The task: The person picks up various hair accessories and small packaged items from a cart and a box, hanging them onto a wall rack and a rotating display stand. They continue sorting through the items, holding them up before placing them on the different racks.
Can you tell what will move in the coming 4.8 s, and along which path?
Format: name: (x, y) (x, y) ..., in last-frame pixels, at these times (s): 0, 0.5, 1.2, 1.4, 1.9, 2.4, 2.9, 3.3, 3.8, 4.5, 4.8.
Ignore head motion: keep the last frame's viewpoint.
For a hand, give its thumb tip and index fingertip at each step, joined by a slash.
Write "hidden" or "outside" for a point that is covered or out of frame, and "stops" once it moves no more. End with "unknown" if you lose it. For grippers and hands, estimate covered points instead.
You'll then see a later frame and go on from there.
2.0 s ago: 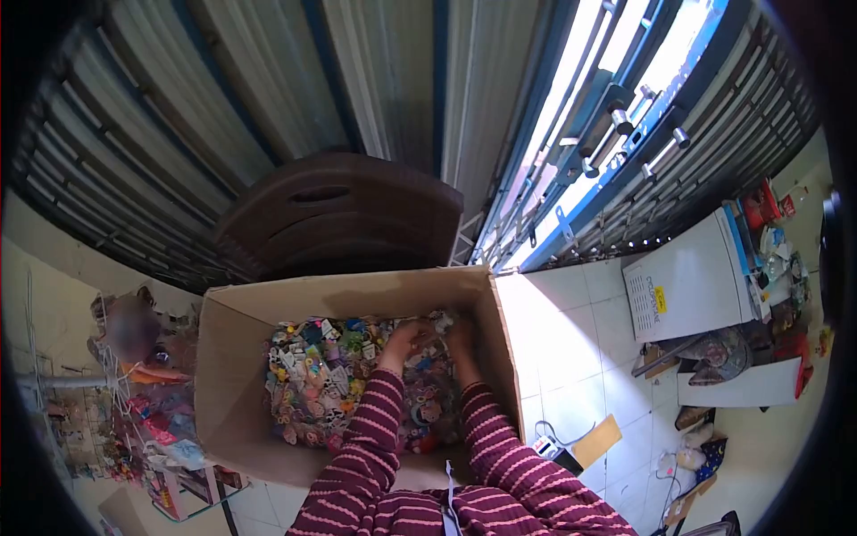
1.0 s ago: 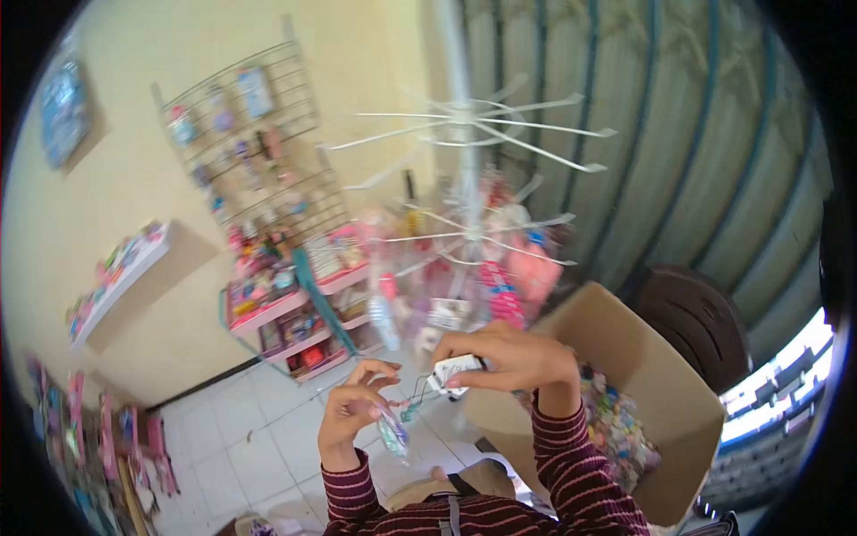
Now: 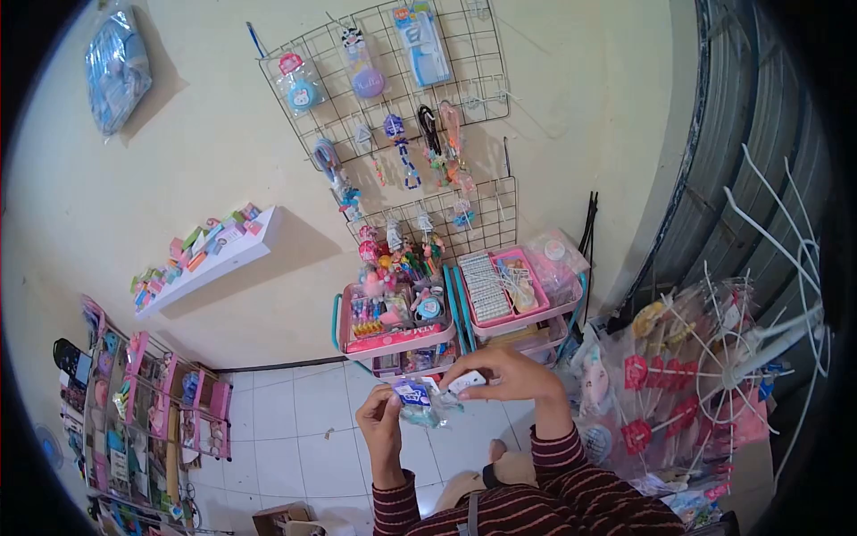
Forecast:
purple-topped packet with mint accessory: (418, 402) (381, 325) (370, 260) (371, 258) (347, 261) (362, 258) (350, 262) (343, 263) (356, 255) (519, 347) (687, 493)
beaded accessory on white card: (467, 383) (429, 228) (355, 149) (352, 144) (352, 131) (352, 131) (352, 131) (352, 131) hidden hidden hidden
beaded accessory on white card: hidden hidden hidden hidden (350, 245) (361, 235) (364, 169) (361, 149) (360, 136) hidden hidden
left hand: (398, 398)/(401, 396) (364, 324)/(369, 325) (356, 259)/(359, 257) (358, 255)/(361, 254) (337, 254)/(347, 246) (350, 257)/(353, 255) (337, 260)/(342, 257) (332, 263)/(335, 263) (346, 256)/(348, 263) (505, 330)/(508, 335) (597, 387)/(619, 356)
right hand: (463, 398)/(447, 381) (435, 238)/(436, 232) (360, 152)/(361, 153) (359, 148)/(359, 150) (368, 146)/(378, 136) (366, 239)/(367, 238) (363, 169)/(365, 169) (359, 148)/(361, 150) (373, 168)/(391, 147) (529, 349)/(533, 347) (697, 506)/(700, 499)

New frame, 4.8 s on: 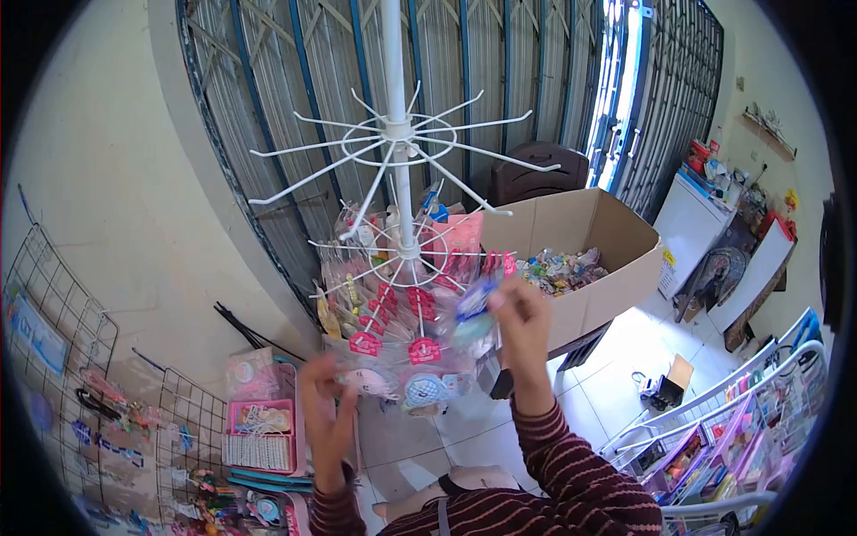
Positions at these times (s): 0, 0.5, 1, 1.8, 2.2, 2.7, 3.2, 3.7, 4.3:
purple-topped packet with mint accessory: (473, 311) (511, 248) (460, 220) (432, 190) stops
left hand: (349, 388)/(329, 361) (346, 231)/(336, 204) (332, 248)/(324, 221) (503, 391)/(493, 372) (590, 330)/(583, 313) (557, 267)/(551, 258) (597, 237)/(590, 227) (604, 247)/(594, 244) (588, 263)/(582, 259)
right hand: (490, 298)/(486, 295) (528, 226)/(519, 231) (473, 202)/(474, 206) (576, 340)/(577, 338) (649, 346)/(647, 345) (649, 307)/(647, 308) (621, 207)/(619, 205) (582, 249)/(579, 247) (584, 262)/(584, 265)

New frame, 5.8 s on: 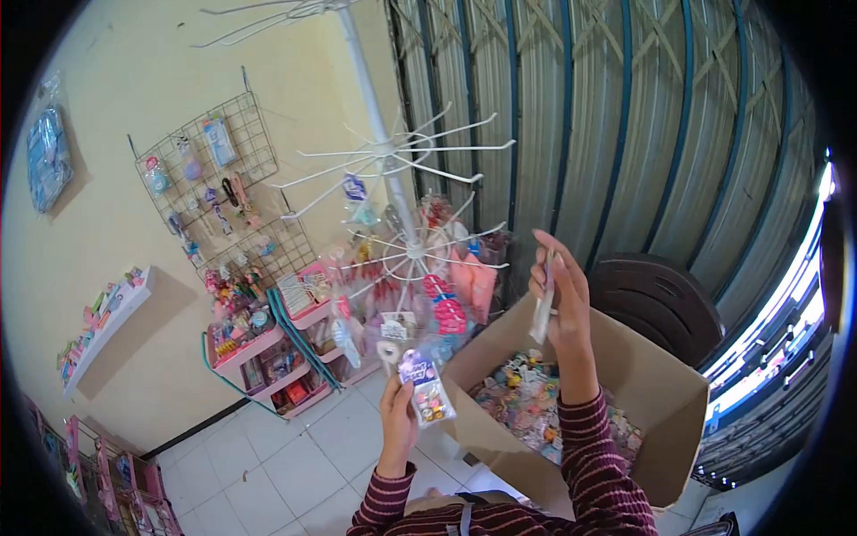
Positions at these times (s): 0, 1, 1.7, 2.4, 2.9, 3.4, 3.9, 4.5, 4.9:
purple-topped packet of green and red clips: (544, 300) (458, 196) (411, 181) (404, 181) (404, 181) (404, 181) (404, 181) hidden hidden
purple-topped packet of pink and yellow clips: (424, 389) (385, 371) (377, 381) (439, 321) (470, 226) (447, 241) (446, 236) (406, 200) (401, 200)
left hand: (407, 385)/(414, 378) (364, 368)/(371, 370) (358, 375)/(367, 374) (413, 356)/(417, 356) (412, 374)/(407, 371) (389, 381)/(386, 378) (386, 388)/(383, 385) (387, 385)/(385, 383) (512, 348)/(511, 343)
right hand: (554, 261)/(542, 238) (471, 190)/(486, 172) (402, 189)/(421, 168) (446, 314)/(435, 310) (473, 200)/(464, 214) (449, 220)/(453, 234) (446, 214)/(459, 227) (415, 194)/(424, 206) (558, 319)/(563, 316)

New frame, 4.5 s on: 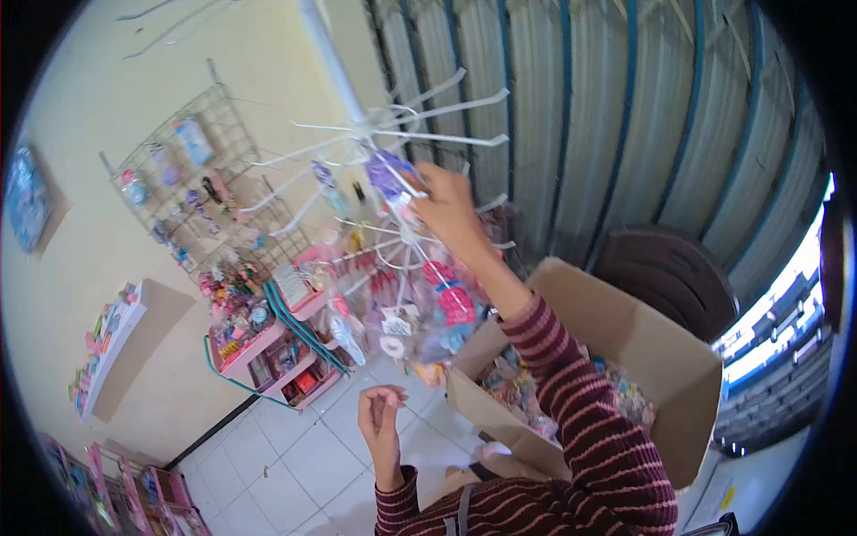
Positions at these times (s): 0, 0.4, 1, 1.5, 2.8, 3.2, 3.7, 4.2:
hair tie pack with dotted card, yellow rings: hidden hidden hidden hidden (239, 379) (236, 304) (241, 265) (264, 248)
hair tie pack with dotted card, pink rings: hidden hidden hidden hidden (223, 416) (225, 382) (223, 334) (233, 289)
left hand: (394, 396)/(391, 393) (526, 343)/(524, 338) (522, 372)/(499, 369) (536, 358)/(527, 352) (218, 413)/(213, 410) (217, 383)/(211, 380) (218, 334)/(212, 334) (228, 289)/(225, 288)
right hand: (404, 181)/(417, 192) (574, 307)/(578, 302) (558, 365)/(564, 348) (577, 359)/(581, 355) (261, 364)/(261, 351) (251, 296)/(252, 296) (250, 262)/(253, 262) (270, 248)/(273, 251)

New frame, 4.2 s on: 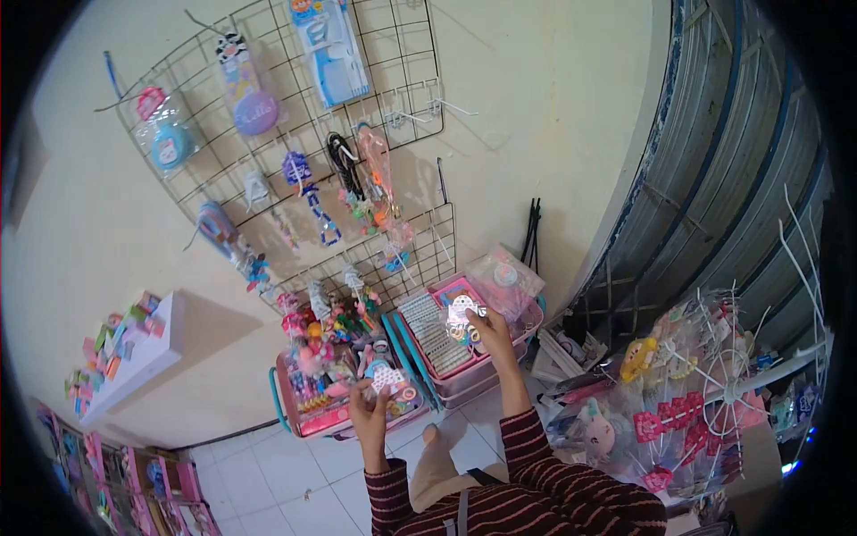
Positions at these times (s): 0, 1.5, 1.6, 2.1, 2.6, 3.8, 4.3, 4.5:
hair tie pack with dotted card, yellow rings: (465, 320) (456, 276) (457, 276) (435, 238) stops
hair tie pack with dotted card, pink rings: (394, 389) (422, 297) (424, 295) (421, 299) (450, 289) (448, 261) (438, 237) (438, 237)
left hand: (384, 389)/(371, 382) (413, 293)/(409, 295) (413, 293)/(410, 293) (411, 298)/(407, 298) (440, 288)/(436, 286) (439, 306)/(433, 305) (426, 345)/(419, 342) (435, 361)/(428, 354)
right hand: (466, 315)/(466, 317) (464, 272)/(459, 276) (464, 271)/(460, 276) (440, 235)/(442, 236) (461, 269)/(460, 262) (454, 251)/(458, 252) (460, 275)/(474, 276) (471, 366)/(480, 364)

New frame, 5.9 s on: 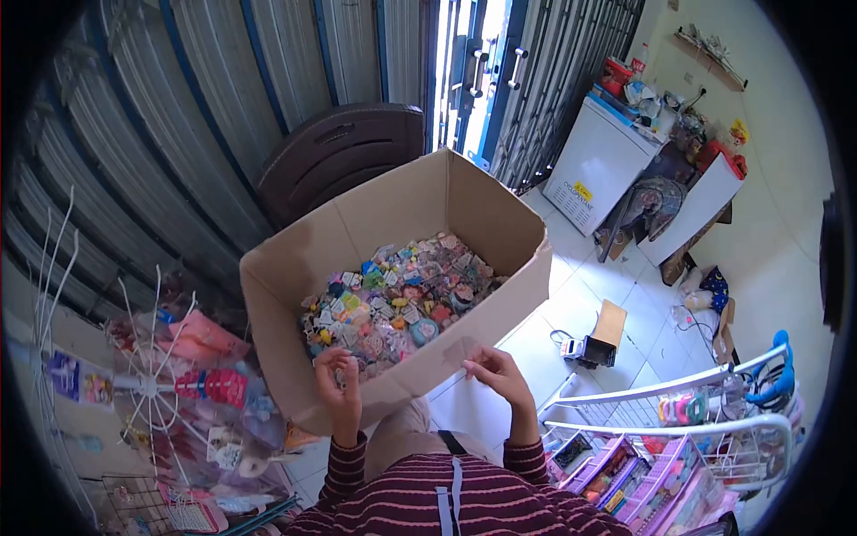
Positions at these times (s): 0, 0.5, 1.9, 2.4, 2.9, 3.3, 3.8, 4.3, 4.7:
purple-topped packet of teal and yellow clips: hidden hidden (410, 246) (370, 219) (303, 269) (158, 335) (127, 358) (84, 370) (84, 370)
purple-topped packet of orange and multicolor clips: hidden hidden (413, 261) (355, 289) (322, 388) (263, 519) (238, 528) (233, 529) (166, 453)
left hand: (353, 360)/(342, 350) (372, 287)/(368, 269) (422, 263)/(423, 267) (364, 293)/(363, 304) (318, 379)/(309, 375) (242, 526)/(244, 503) outside/(218, 512) outside/(204, 512) (224, 531)/(200, 490)
right hand: (468, 364)/(468, 365) (438, 194)/(438, 195) (404, 242)/(412, 240) (388, 199)/(372, 195) (306, 266)/(298, 270) (138, 351)/(135, 352) (94, 372)/(96, 379) (148, 435)/(121, 398) (154, 434)/(148, 433)

